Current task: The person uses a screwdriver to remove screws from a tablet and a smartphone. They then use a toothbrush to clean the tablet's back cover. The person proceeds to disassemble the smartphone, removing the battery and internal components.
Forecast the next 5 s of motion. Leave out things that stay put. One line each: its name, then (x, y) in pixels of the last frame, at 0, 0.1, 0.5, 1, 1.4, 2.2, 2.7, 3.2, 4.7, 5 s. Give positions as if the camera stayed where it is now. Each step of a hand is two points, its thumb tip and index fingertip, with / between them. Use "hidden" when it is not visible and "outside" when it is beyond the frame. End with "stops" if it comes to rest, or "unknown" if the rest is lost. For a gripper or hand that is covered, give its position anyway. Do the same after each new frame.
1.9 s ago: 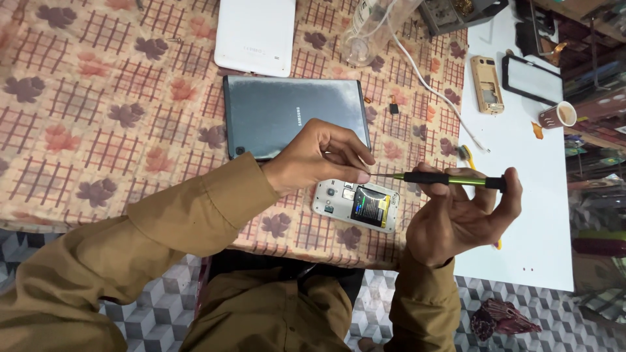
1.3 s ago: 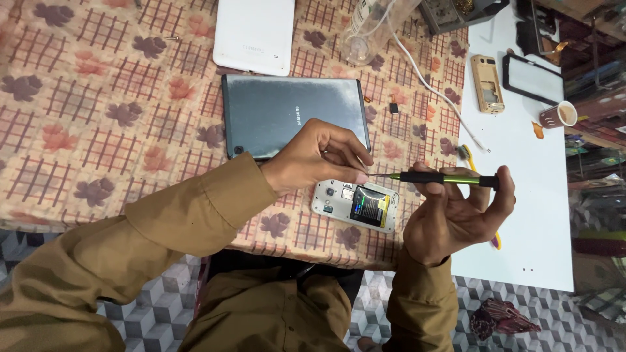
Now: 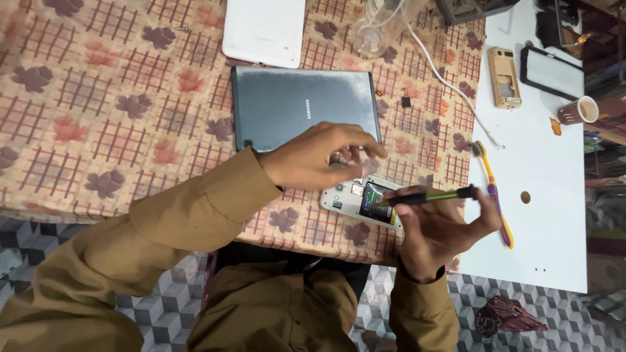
green and black screwdriver: (426, 197) (418, 204) (408, 209) (413, 210) (412, 206) (416, 206) (419, 205) (413, 205) (428, 199) (428, 199)
left hand: (371, 173)/(385, 155) (355, 200)/(381, 176) (332, 226)/(383, 186) (332, 221)/(383, 186) (332, 222)/(383, 188) (335, 221)/(377, 190) (343, 223)/(370, 195) (335, 218)/(372, 192) (363, 207)/(364, 191) (362, 203)/(365, 191)
right hand: (401, 200)/(475, 189) (394, 208)/(459, 194) (393, 212)/(450, 203) (396, 212)/(457, 201) (395, 210)/(453, 199) (402, 208)/(461, 197) (402, 206)/(464, 198) (398, 209)/(455, 197) (410, 195)/(475, 207) (411, 195)/(476, 207)

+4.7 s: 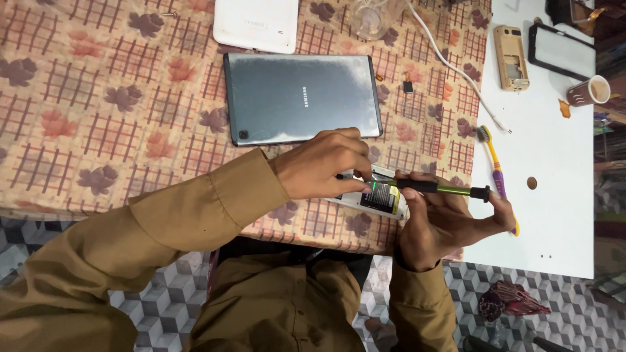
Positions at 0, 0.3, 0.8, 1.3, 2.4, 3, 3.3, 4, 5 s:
green and black screwdriver: (432, 187) (433, 187) (433, 188) (429, 187) (481, 200) (467, 196) (461, 196) (457, 188) (456, 184)
left hand: (365, 196)/(365, 179) (364, 191)/(367, 179) (362, 192)/(365, 179) (362, 190)/(363, 181) (345, 213)/(375, 164) stops
right hand: (414, 182)/(482, 195) (415, 182)/(484, 195) (414, 183)/(488, 192) (413, 183)/(482, 191) (462, 192)/(538, 209) (451, 193)/(512, 198) (444, 193)/(506, 198) (426, 186)/(497, 185) (434, 187)/(500, 177)

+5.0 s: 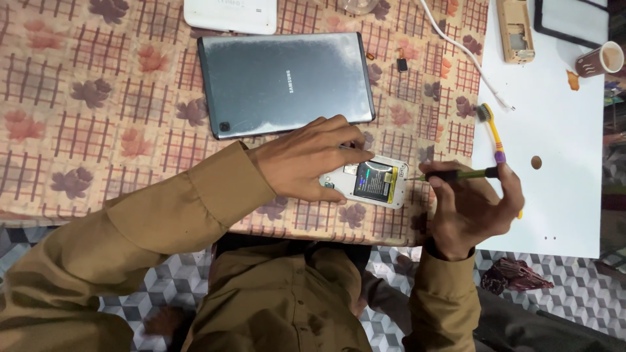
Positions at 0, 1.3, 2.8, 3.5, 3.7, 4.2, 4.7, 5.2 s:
green and black screwdriver: (455, 175) (459, 177) (461, 180) (456, 178) (456, 176) (452, 175) (447, 177) (420, 180)
right hand: (431, 177)/(503, 168) (428, 172)/(508, 170) (429, 174)/(508, 178) (430, 175)/(497, 175) (432, 175)/(507, 167) (423, 176)/(495, 173) (429, 182)/(439, 174) (408, 179)/(415, 173)

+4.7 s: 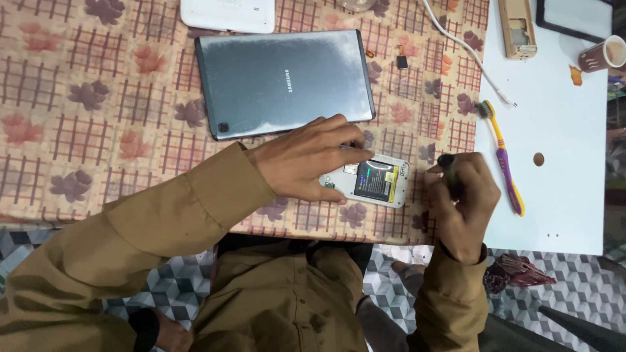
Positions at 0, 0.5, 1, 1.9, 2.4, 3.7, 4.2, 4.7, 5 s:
green and black screwdriver: (450, 176) (422, 178) (412, 176) (469, 172) (465, 176) (456, 177) (456, 176) (458, 175) (460, 172)
right hand: (431, 180)/(441, 172) (410, 177)/(417, 171) (418, 183)/(412, 168) (469, 169)/(526, 164) (464, 172)/(518, 173) (423, 181)/(498, 172) (432, 176)/(503, 169) (419, 182)/(503, 169) (432, 177)/(508, 166)

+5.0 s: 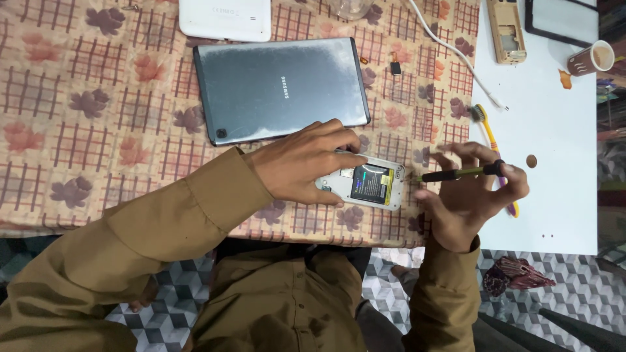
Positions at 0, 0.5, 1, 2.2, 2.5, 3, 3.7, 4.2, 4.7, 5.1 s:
green and black screwdriver: (453, 175) (452, 177) (453, 176) (407, 172) (429, 151) (436, 93) (424, 138) stops
white smartphone with open back: (360, 182) (361, 181) (362, 181) (358, 182) (351, 173) (350, 165) stops
black and yellow phone battery: (372, 185) (372, 185) (372, 185) (372, 185) (372, 185) (372, 185) (372, 185) (372, 185) (351, 168) (353, 166)
left hand: (336, 208)/(360, 161) (336, 207)/(361, 160) (336, 206)/(362, 159) (333, 203)/(367, 153) (324, 199)/(358, 140) (323, 192)/(355, 135) (318, 190)/(369, 130) stops
right hand: (426, 180)/(498, 168) (425, 178)/(500, 173) (432, 182)/(502, 168) (404, 176)/(406, 168) (417, 153)/(421, 146) (422, 98)/(424, 87) (442, 145)/(452, 128) (364, 184)/(378, 167) (348, 164)/(377, 170) (350, 160)/(380, 157)

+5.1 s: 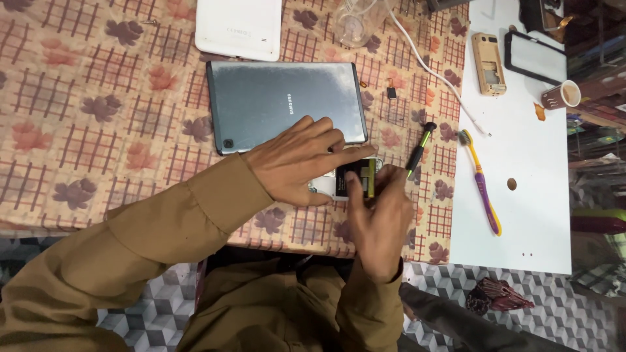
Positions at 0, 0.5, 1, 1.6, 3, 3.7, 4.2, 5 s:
green and black screwdriver: (417, 154) (417, 154) (417, 154) (443, 153) (370, 190) (367, 179) (368, 169) (357, 173)
white smartphone with open back: (344, 178) (344, 180) (347, 191) (348, 195) (348, 192) stops
black and yellow phone battery: (357, 178) (410, 157) (394, 146) stops
left hand: (319, 201)/(369, 149) (319, 202)/(377, 134) (319, 203)/(377, 157) (312, 204)/(358, 169) (310, 214)/(343, 166) stops
right hand: (349, 175)/(376, 173) (412, 160)/(426, 132) (403, 147)/(411, 135) (433, 158)/(478, 118) (378, 194)/(425, 178) (359, 188)/(414, 167) (362, 177)/(414, 163) (353, 180)/(401, 168)

